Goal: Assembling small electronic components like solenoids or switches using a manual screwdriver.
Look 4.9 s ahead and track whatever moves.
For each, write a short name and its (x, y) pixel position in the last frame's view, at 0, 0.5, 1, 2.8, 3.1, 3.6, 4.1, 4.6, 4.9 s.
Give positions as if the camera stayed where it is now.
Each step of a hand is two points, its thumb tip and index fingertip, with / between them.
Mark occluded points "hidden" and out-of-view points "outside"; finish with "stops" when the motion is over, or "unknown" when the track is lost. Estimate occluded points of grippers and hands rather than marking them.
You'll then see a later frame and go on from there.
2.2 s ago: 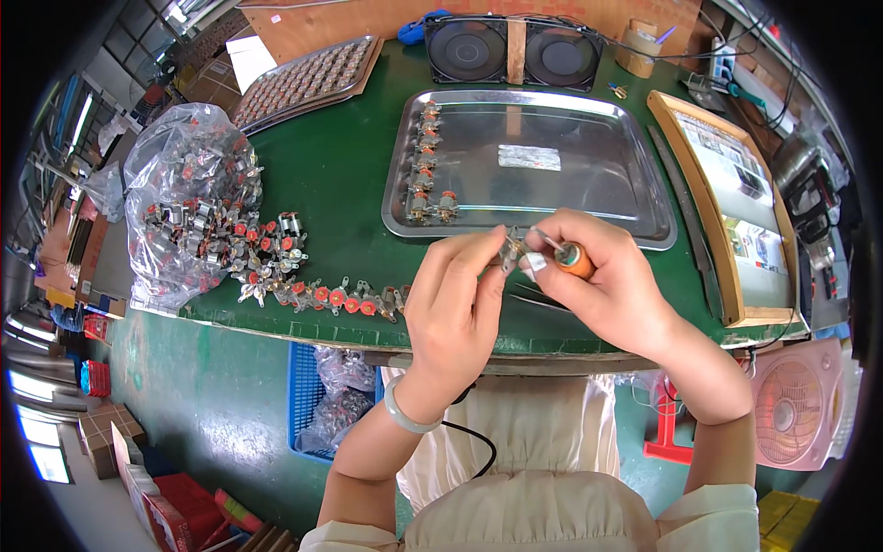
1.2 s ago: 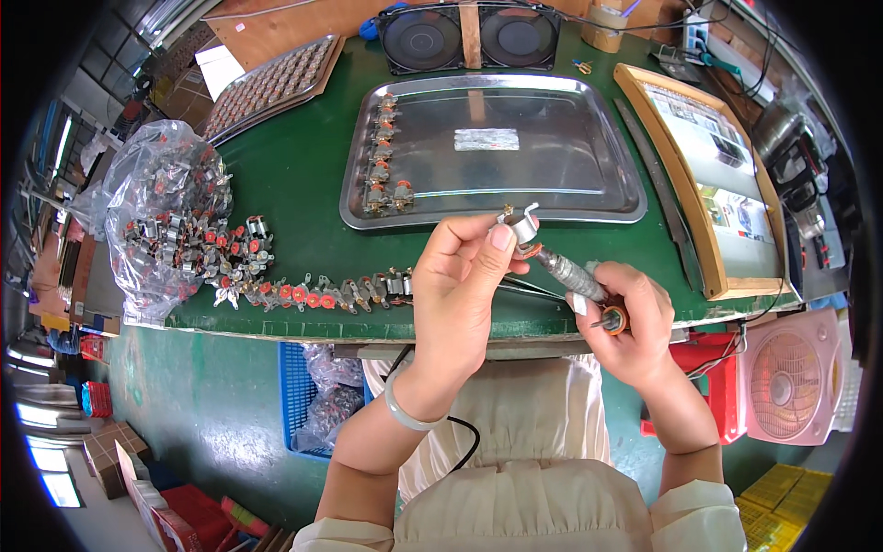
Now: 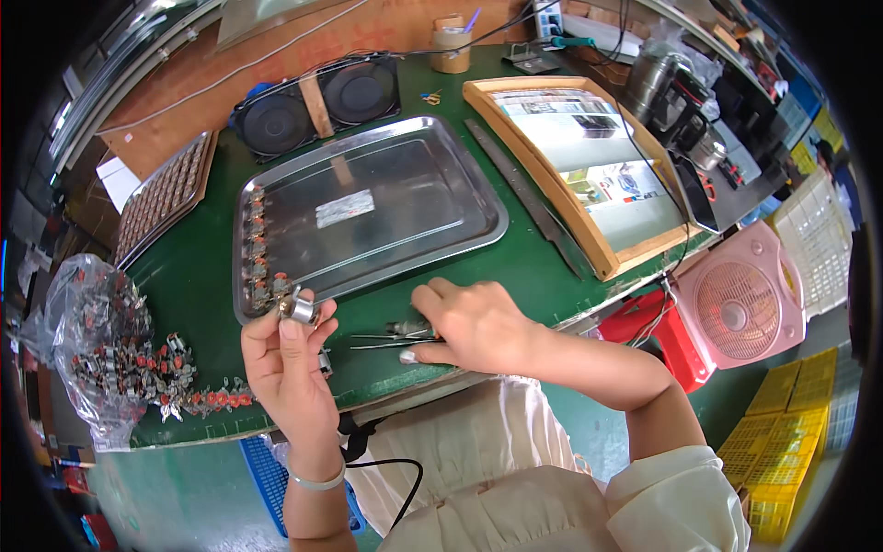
small metal solenoid with orange cap: (298, 308) (374, 327) (372, 329) hidden (328, 332) (363, 334) (364, 382) (368, 373) (375, 381)
orange-handled screwdriver: hidden (537, 252) (556, 179) (552, 142) (560, 133) (503, 209) (451, 299) (523, 244) (498, 248)
gray tape-wrapped hand tool: (410, 328) (462, 307) stops
metal tweezers: (393, 341) (393, 341) (393, 341) (539, 146) (545, 137) (475, 221) (412, 305) (505, 274) (505, 274)
small square brass frame: hidden hidden hidden hidden (537, 135) (442, 212) (365, 322) stops
left hand: (287, 322)/(287, 307) (364, 336)/(359, 325) (361, 335)/(357, 326) unknown
right hand: (422, 342)/(435, 313) (512, 262)/(516, 236) (535, 190)/(530, 181) (555, 148)/(547, 141) (561, 139)/(554, 134) (503, 213)/(492, 199) (453, 295)/(441, 287) (508, 251)/(497, 226) (483, 247)/(473, 235)

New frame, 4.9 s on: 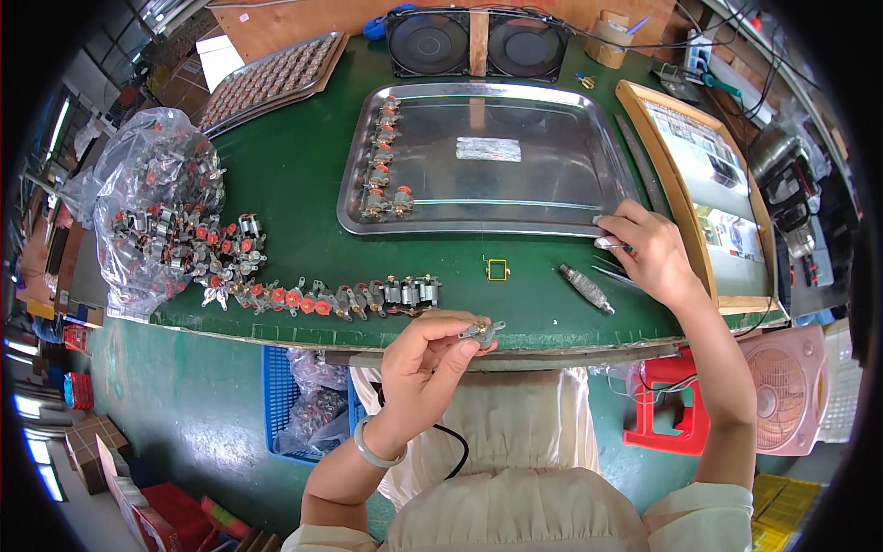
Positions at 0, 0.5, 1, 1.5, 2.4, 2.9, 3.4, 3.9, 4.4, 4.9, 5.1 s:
small metal solenoid with orange cap: (484, 333) (472, 329) (422, 305) (476, 293) (492, 285) (445, 258) (439, 257) (425, 264) stops
orange-handled screwdriver: (625, 247) (625, 243) (523, 283) (557, 272) (576, 284) (517, 319) (518, 313) (510, 313) (499, 316) stops
small square brass frame: (497, 270) (497, 270) (497, 270) (489, 292) (496, 285) (447, 260) (441, 258) (428, 263) stops
left hand: (469, 345)/(471, 325) (454, 339)/(454, 319) (412, 322)/(407, 304) (463, 296)/(459, 278) (480, 296)/(472, 277) (425, 269)/(427, 227) (424, 270)/(416, 230) (413, 281)/(398, 236) (408, 278)/(389, 229) (413, 278)/(399, 234) (414, 279)/(399, 237)
right hand: (611, 240)/(608, 225) (600, 243)/(598, 209) (515, 280)/(493, 229) (500, 280)/(496, 241) (521, 303)/(536, 247) (513, 342)/(519, 299) (541, 293)/(504, 310) (527, 311)/(517, 283) (538, 300)/(490, 303) (538, 310)/(500, 301) (525, 324)/(505, 298)

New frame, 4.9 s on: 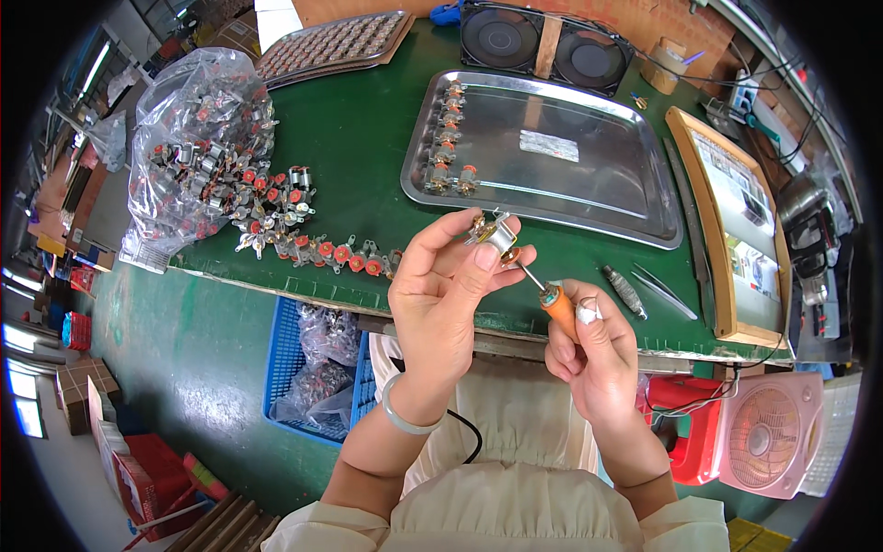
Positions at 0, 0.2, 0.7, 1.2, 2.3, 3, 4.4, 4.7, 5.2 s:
small metal solenoid with orange cap: (498, 236) (497, 236) (493, 241) (496, 243) hidden (511, 250) (516, 257) (546, 286) (553, 301)
orange-handled screwdriver: (556, 302) (554, 302) (553, 299) (565, 305) (562, 307) (560, 309) (571, 325) (648, 295) (615, 252)
small square brass frame: (494, 239) (493, 239) (491, 242) (494, 244) hidden (507, 253) (513, 258) hidden hidden
right hand: (590, 299)/(551, 287) (575, 312)/(556, 286) (574, 309)/(563, 282) (573, 313)/(567, 286) (582, 305)/(558, 311) (573, 328)/(567, 301) (593, 299)/(564, 323) (648, 281)/(659, 241) (615, 259)/(635, 191)

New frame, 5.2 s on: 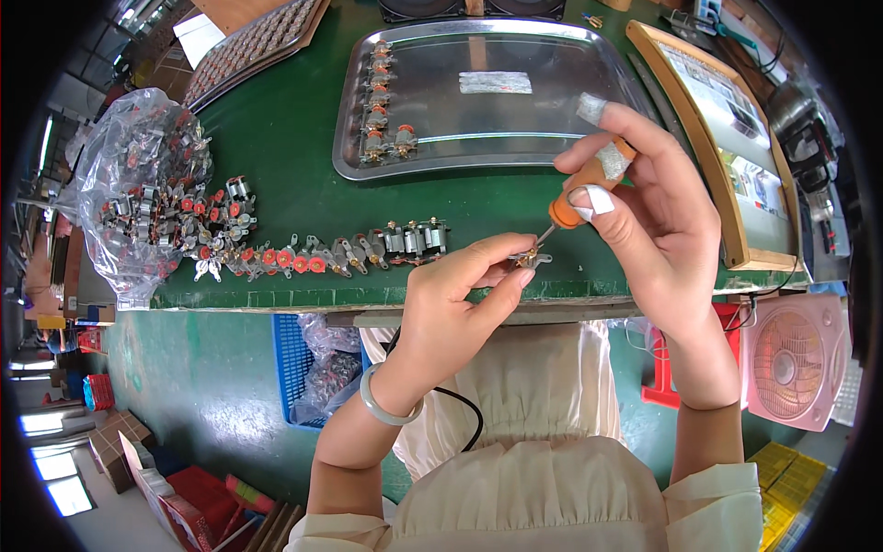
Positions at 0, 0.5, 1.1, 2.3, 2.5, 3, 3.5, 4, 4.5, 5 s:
small metal solenoid with orange cap: (527, 258) (530, 258) (531, 248) (530, 252) (526, 249) (529, 243) (541, 246) (524, 228) (490, 194) (490, 189)
orange-handled screwdriver: (584, 189) (576, 181) (563, 165) (573, 191) (590, 192) (627, 231) (637, 239) (647, 269) (579, 278) (579, 270)
small square brass frame: hidden hidden hidden hidden hidden (525, 247) (537, 250) (524, 231) (490, 196) (491, 190)
left hand: (523, 274)/(526, 239) (525, 273)/(527, 239) (531, 266)/(530, 230) (530, 267)/(529, 233) (525, 266)/(523, 227) (496, 223)/(522, 204) (511, 233)/(532, 205) (509, 239)/(508, 187) (472, 208)/(475, 169) (477, 202)/(477, 166)
right hand: (585, 199)/(595, 108) (582, 180)/(566, 103) (577, 139)/(551, 91) (548, 159)/(593, 167) (596, 142)/(608, 157) (575, 232)/(561, 213) (590, 229)/(577, 211) (661, 221)/(616, 216) (566, 283)/(578, 255) (569, 275)/(575, 235)

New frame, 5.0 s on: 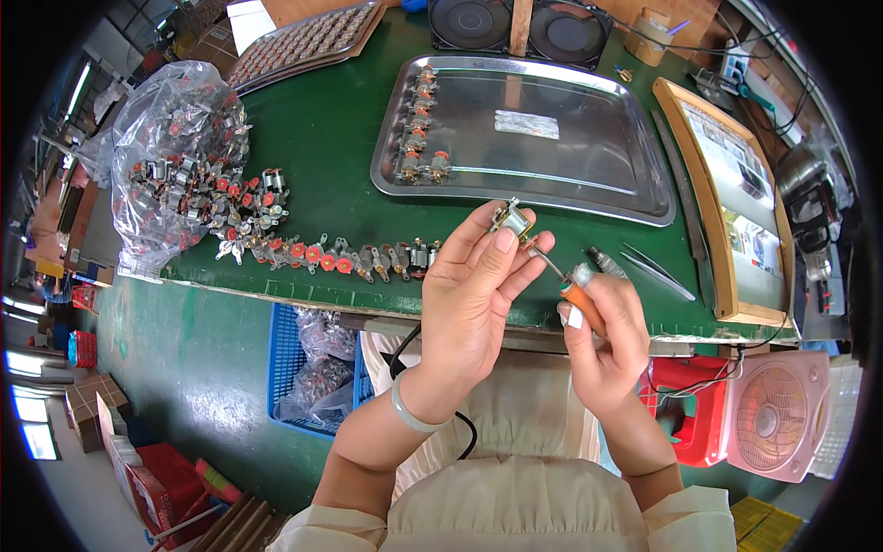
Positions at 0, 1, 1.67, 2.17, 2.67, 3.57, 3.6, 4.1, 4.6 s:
small metal solenoid with orange cap: (513, 222) (537, 253) (540, 252) (543, 251) (533, 239) (531, 239) (529, 240) (545, 254) (542, 255)
orange-handled screwdriver: (581, 304) (597, 299) (606, 288) (612, 311) (630, 336) (666, 286) (669, 284) (663, 322) (626, 333)
gray tape-wrapped hand tool: (608, 266) hidden hidden hidden (589, 285) (596, 280) stops
metal tweezers: (661, 273) (661, 273) (661, 273) (661, 273) (661, 273) (661, 273) (648, 259) (618, 273) (574, 287)
small square brass frame: (513, 224) (536, 254) (537, 255) (540, 254) (532, 242) (527, 235) (525, 236) (540, 250) (539, 252)
left hand: (501, 232)/(504, 201) (511, 249)/(525, 222) (518, 258)/(517, 242) (517, 252)/(522, 238) (505, 239)/(518, 227) (495, 240)/(512, 235) (494, 239)/(512, 236) (517, 255)/(531, 244) (536, 276)/(525, 249)
right hand: (571, 307)/(581, 272) (544, 294)/(565, 252) (550, 289)/(554, 261) (566, 290)/(582, 252) (588, 304)/(614, 283) (640, 284)/(647, 257) (651, 281)/(658, 252) (625, 301)/(629, 278) (583, 312)/(585, 287)

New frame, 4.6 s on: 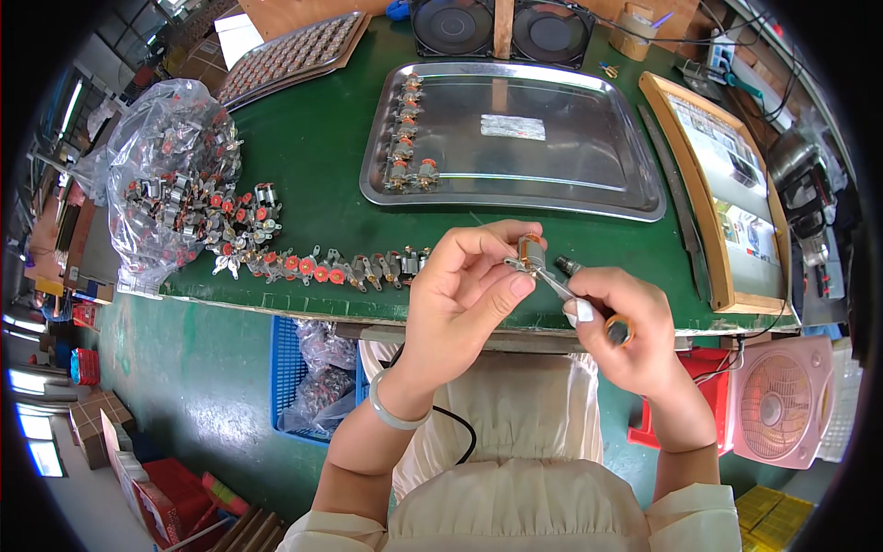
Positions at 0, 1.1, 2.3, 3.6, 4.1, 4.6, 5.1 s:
small metal solenoid with orange cap: (528, 257) (470, 206) (453, 172) stops
orange-handled screwdriver: (618, 330) (524, 237) (487, 246) (509, 231) (565, 258) (582, 259) (563, 277)
metal tweezers: (559, 287) (486, 244) hidden hidden hidden hidden hidden
small metal solenoid with orange cap: hidden (443, 267) (449, 252) (423, 262) (475, 300) (489, 294) (468, 313)
left hand: (523, 278)/(512, 252) (435, 259)/(387, 203) (423, 279)/(412, 229) (437, 267)/(420, 243) (468, 298)/(467, 266) (478, 282)/(472, 272) (456, 299)/(447, 288)
right hand: (574, 311)/(574, 286) (521, 230)/(510, 211) (467, 281)/(450, 239) (480, 250)/(473, 241) (515, 268)/(518, 250) (532, 262)/(536, 248) (517, 278)/(518, 264)

